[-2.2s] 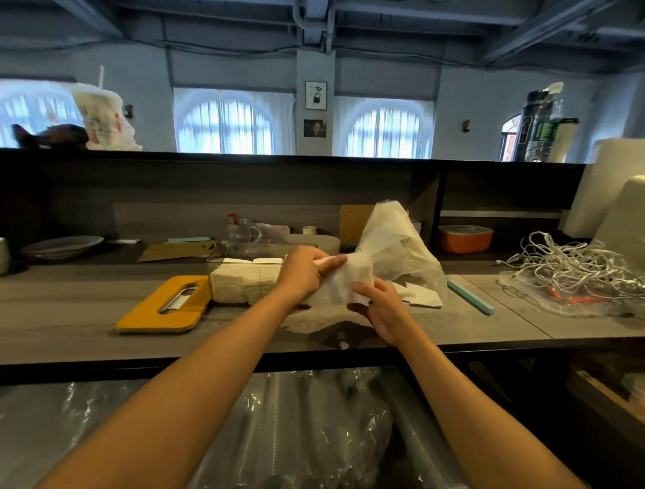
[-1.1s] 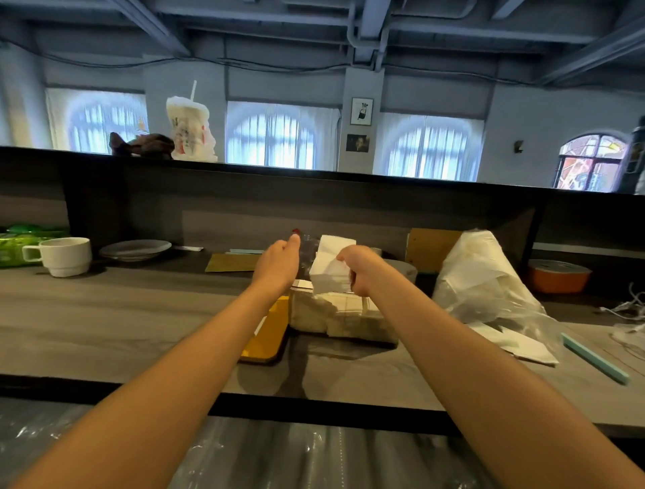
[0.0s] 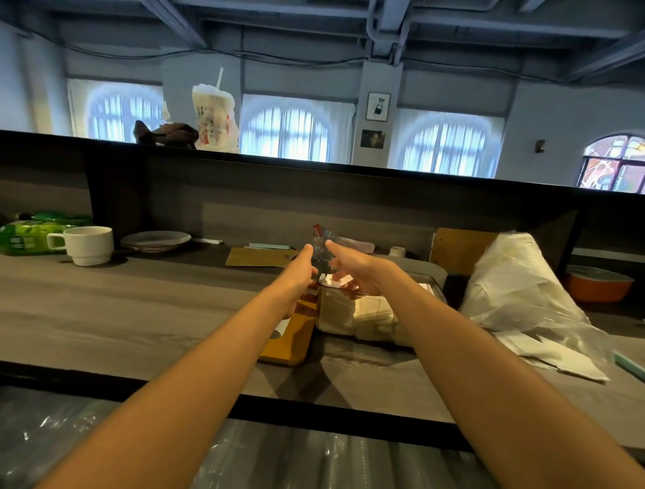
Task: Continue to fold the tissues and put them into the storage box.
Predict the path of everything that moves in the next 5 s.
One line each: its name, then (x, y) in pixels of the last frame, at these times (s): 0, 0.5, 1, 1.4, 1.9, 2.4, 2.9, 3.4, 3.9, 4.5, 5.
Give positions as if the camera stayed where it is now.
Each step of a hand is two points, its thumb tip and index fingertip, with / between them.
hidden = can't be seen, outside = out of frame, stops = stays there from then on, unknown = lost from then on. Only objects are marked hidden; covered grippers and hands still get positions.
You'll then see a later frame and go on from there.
bunch of loose white tissues: (552, 356) (552, 356) (552, 356) (525, 340) (526, 309) (501, 308) (500, 324) (518, 325) (502, 317) (498, 318) (509, 315)
left hand: (312, 248)/(318, 272) (377, 219)/(385, 227) (502, 298)/(514, 301) (513, 307)/(510, 308) (492, 287)/(506, 307) (498, 292)/(496, 296) (488, 295)/(493, 303) (504, 288)/(508, 301) (495, 299)/(491, 300) (489, 305)/(507, 313) (519, 313)/(512, 306)
right hand: (326, 241)/(331, 258) (437, 228)/(415, 225) (567, 299)/(543, 308) (526, 323)/(518, 322) (542, 311)/(537, 323) (504, 308)/(497, 315) (505, 303)/(498, 313) (519, 294)/(509, 297) (502, 310)/(500, 314) (534, 307)/(525, 281) (523, 289)/(511, 288)

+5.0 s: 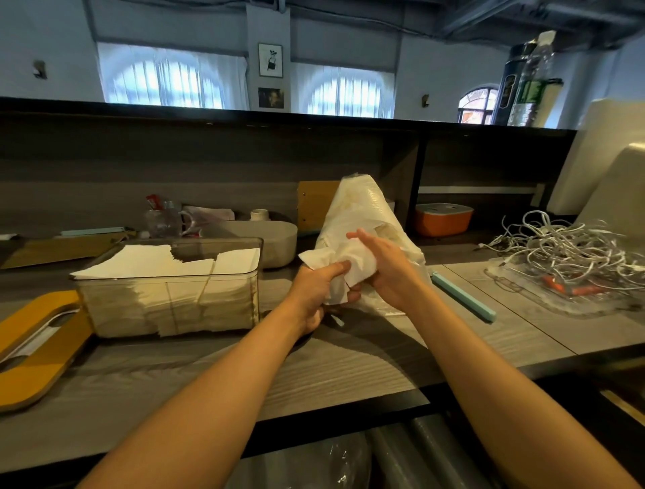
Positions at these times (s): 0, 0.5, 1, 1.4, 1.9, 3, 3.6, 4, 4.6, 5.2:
plastic bag of tissues: (365, 220) (365, 220) (365, 220) (365, 228) (368, 227) (372, 237) (359, 230) (355, 248) (357, 253) (359, 256)
bunch of loose white tissues: (341, 266) (349, 271) (344, 290) (319, 257) (327, 248) (333, 249) (324, 251) (301, 229) (310, 233) (332, 222)
left hand: (349, 262)/(346, 255) (342, 263)/(350, 267) (342, 267)/(353, 266) (316, 248)/(320, 253) (319, 233)/(328, 237) (321, 235)/(329, 237) (315, 235)/(315, 236) (300, 226)/(293, 220) (316, 249)/(308, 240) (329, 221)/(341, 222)
right hand: (352, 235)/(346, 236) (361, 236)/(363, 235) (348, 242)/(344, 249) (388, 224)/(374, 245) (376, 228)/(377, 234) (358, 207)/(357, 195) (332, 197)/(338, 186) (341, 206)/(325, 224) (354, 241)/(360, 243) (349, 270)/(363, 252)

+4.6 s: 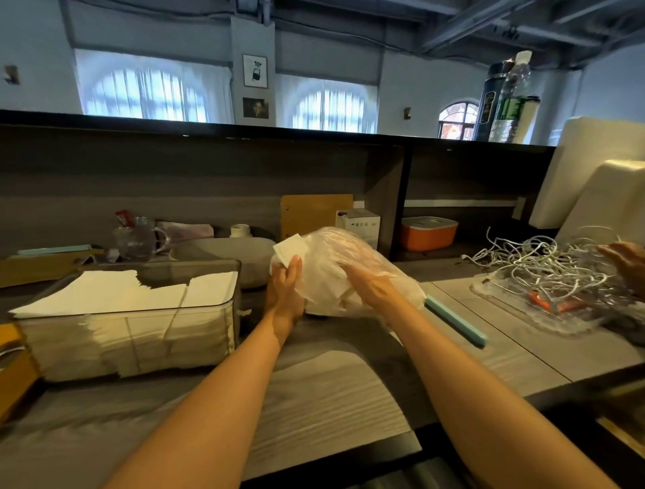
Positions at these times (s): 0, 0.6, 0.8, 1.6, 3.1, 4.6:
plastic bag of tissues: (343, 274) (344, 279) (340, 287) (345, 298) (339, 289) (339, 289)
bunch of loose white tissues: (292, 252) (316, 244) (319, 263) (322, 243) (297, 254) (339, 290)
crumpled wad of white tissues: hidden hidden hidden (368, 275) (375, 207) hidden
left hand: (299, 270)/(291, 259) (312, 242)/(326, 243) (314, 247)/(323, 257) (307, 226)/(318, 232) (295, 233)/(310, 243) (348, 250)/(336, 269)
right hand: (340, 261)/(346, 262) (335, 292)/(349, 271) (330, 303)/(333, 275) (356, 277)/(361, 265) (372, 193)/(389, 182) (355, 243)/(335, 241)

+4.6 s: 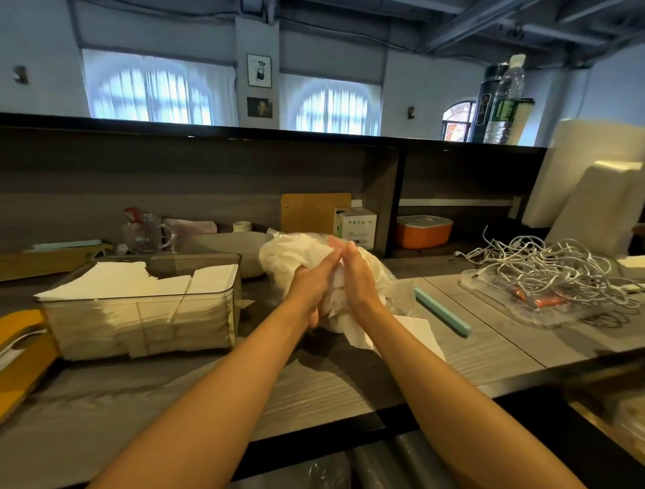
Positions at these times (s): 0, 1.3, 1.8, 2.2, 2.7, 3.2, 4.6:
bunch of loose white tissues: (333, 282) (341, 287) (343, 279) stops
flat white tissue: (421, 337) (387, 237) (359, 257) (352, 259) hidden hidden hidden
left hand: (340, 244)/(331, 263) (335, 251)/(333, 262) (324, 245)/(330, 259) (314, 247)/(336, 257) (339, 254)/(333, 247) (313, 247)/(337, 255) (343, 263)/(346, 265)
right hand: (347, 238)/(329, 236) (379, 228)/(382, 218) (365, 257)/(370, 251) (352, 264)/(354, 263) (352, 250)/(350, 262) (355, 256)/(360, 258) (366, 242)/(377, 234)

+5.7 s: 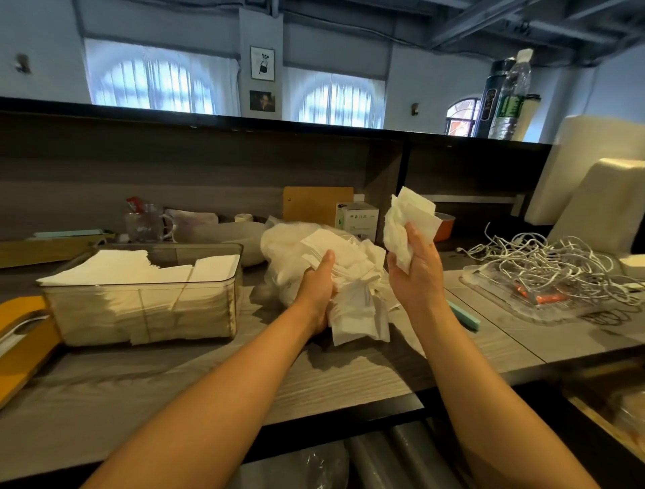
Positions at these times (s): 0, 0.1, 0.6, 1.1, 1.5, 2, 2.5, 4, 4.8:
bunch of loose white tissues: (353, 282) (355, 283) (357, 279) (365, 276) (400, 242) (335, 274) (342, 271) (349, 267) (343, 276)
left hand: (332, 250)/(344, 261) (333, 248)/(345, 260) (354, 249)/(366, 261) (373, 276)/(368, 268) (323, 247)/(310, 242) (288, 236)/(282, 252) (312, 248)/(306, 248) (338, 261)/(337, 252) (323, 245)/(345, 257)
right hand: (408, 224)/(411, 219) (402, 228)/(399, 220) (362, 250)/(356, 253) (366, 243)/(366, 244) (402, 227)/(390, 227) (332, 263)/(330, 261) (344, 257)/(348, 254) (358, 254)/(360, 252) (340, 259)/(346, 271)

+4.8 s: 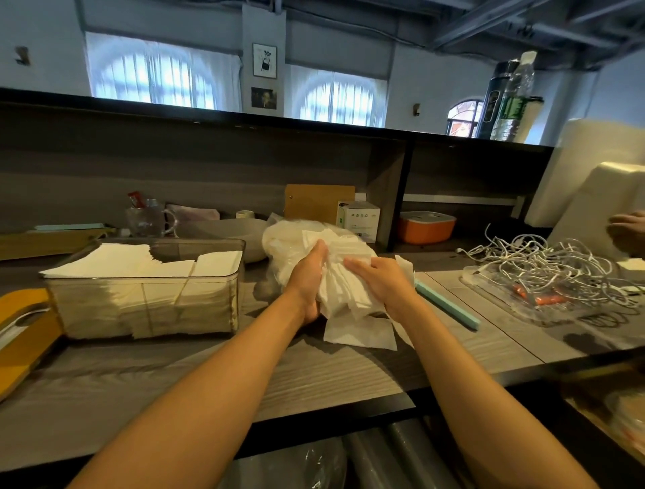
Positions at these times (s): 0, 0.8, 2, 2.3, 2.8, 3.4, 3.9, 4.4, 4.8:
bunch of loose white tissues: (345, 274) (341, 262) (342, 273) (339, 273) (362, 251) (345, 264) (351, 266) (347, 264) (347, 262)
left hand: (325, 243)/(346, 255) (313, 240)/(318, 243) (309, 240)/(330, 246) (296, 241)/(324, 238) (316, 253)/(344, 262) (329, 244)/(341, 254) (312, 233)/(306, 241) (326, 239)/(346, 251) (328, 237)/(334, 241)
right hand: (342, 258)/(348, 270) (349, 248)/(344, 243) (337, 263)/(340, 245) (334, 266)/(337, 248) (371, 233)/(368, 222) (351, 252)/(354, 243) (359, 251)/(366, 245) (354, 247)/(361, 235) (350, 249)/(353, 250)

